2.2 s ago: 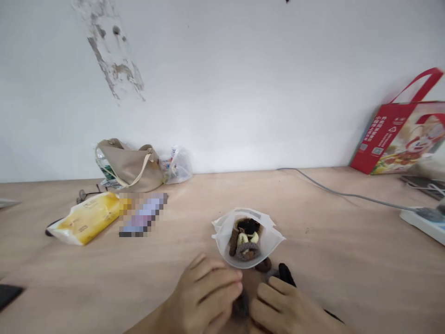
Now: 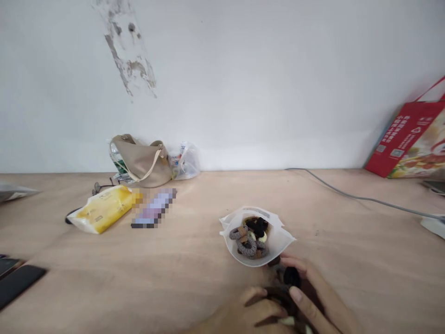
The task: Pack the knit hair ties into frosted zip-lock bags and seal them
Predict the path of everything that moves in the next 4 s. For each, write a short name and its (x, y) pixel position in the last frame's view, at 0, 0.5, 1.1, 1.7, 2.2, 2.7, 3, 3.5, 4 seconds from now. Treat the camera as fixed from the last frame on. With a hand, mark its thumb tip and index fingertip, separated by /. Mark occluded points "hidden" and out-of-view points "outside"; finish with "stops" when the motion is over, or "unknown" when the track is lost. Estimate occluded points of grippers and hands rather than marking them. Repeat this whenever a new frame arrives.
frosted zip-lock bag: (256, 238) (256, 238) (256, 238) (256, 238) (256, 238) (256, 238) (256, 238) (255, 235) (255, 220)
cream knit hair tie: (296, 325) (296, 325) (296, 325) (296, 325) (296, 325) (296, 325) (296, 325) (296, 325) (254, 220)
black knit hair tie: (291, 276) (291, 276) (293, 279) (295, 280) (263, 227) (263, 227) (263, 227) (263, 227) (263, 216)
grey knit hair tie: hidden hidden hidden (277, 273) (280, 273) (284, 273) (252, 217) (252, 217) (251, 201)
brown knit hair tie: (274, 262) hidden hidden hidden hidden hidden hidden (265, 278) (246, 208)
left hand: outside (254, 273)/(255, 264) (269, 318)/(267, 318) (252, 273)/(261, 276) (277, 302)/(274, 310) (255, 274)/(267, 275) (248, 278)/(261, 282) (224, 233)/(235, 232) (220, 216)/(229, 222)

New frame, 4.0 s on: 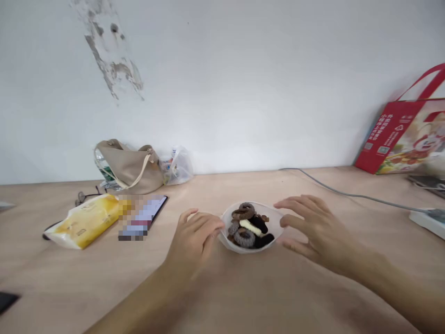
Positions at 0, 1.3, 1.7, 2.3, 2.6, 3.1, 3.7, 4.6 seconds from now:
frosted zip-lock bag: (250, 228) (236, 258) (252, 247) (254, 289) (258, 296) (257, 292) (258, 288) (247, 284)
left hand: (214, 226)/(224, 232) (218, 231)/(211, 213) (211, 235)/(212, 214) outside/(256, 253) outside/(261, 258) outside/(260, 264) (260, 329)/(261, 261) (308, 316)/(306, 331)
right hand: (281, 236)/(282, 231) (262, 238)/(246, 244) unknown

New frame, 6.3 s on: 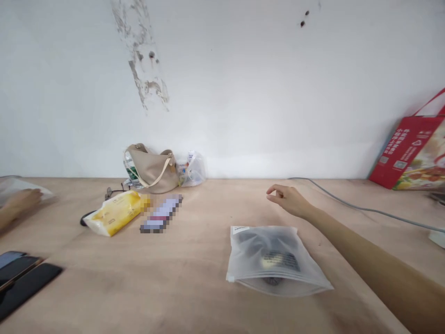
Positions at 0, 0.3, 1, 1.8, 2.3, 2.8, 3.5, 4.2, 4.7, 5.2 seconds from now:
frosted zip-lock bag: (273, 260) (273, 260) (271, 253) (274, 242) (262, 202) (264, 217) (265, 224) (281, 245) (274, 243) (271, 242)
right hand: (267, 196)/(267, 192) (272, 201)/(273, 202) (294, 239)/(295, 251) (317, 237)/(314, 239) (300, 205)/(293, 197) (291, 228)/(289, 215) (310, 237)/(306, 223) (292, 236)/(294, 239) (285, 235)/(282, 246) (287, 238)/(278, 235)

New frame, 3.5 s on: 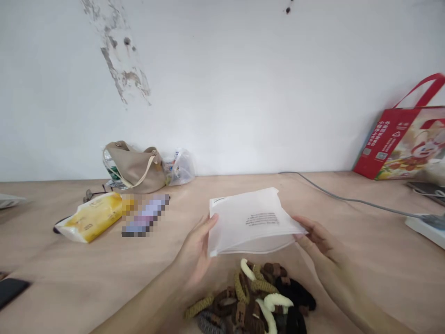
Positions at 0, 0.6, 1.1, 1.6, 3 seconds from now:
frosted zip-lock bag: (252, 223) (267, 243) (261, 242) (257, 241) (261, 242)
left hand: (222, 215)/(228, 208) (251, 249)/(233, 215) (249, 230)/(242, 217) (249, 239)/(243, 218) (195, 312)/(208, 311)
right hand: (296, 234)/(292, 219) (278, 233)/(281, 236) (272, 233)/(269, 244) (273, 236)/(264, 233) (326, 329)/(305, 318)

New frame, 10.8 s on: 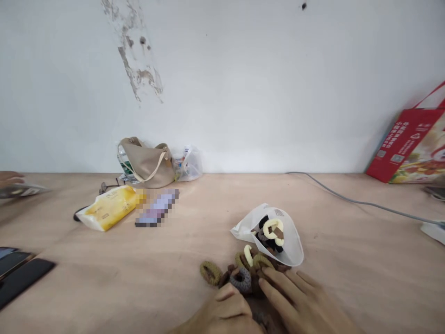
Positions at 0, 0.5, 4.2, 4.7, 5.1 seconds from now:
olive knit hair tie: (242, 261) (242, 261) (242, 261) (242, 261) (246, 269)

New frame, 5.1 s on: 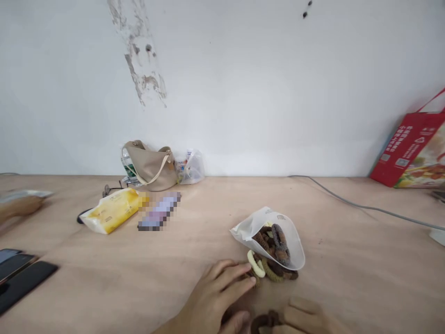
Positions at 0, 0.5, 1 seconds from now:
olive knit hair tie: (252, 279) (257, 287) (268, 300)
left hand: (244, 313)/(257, 285) (241, 332)/(243, 293) (231, 324)/(226, 331)

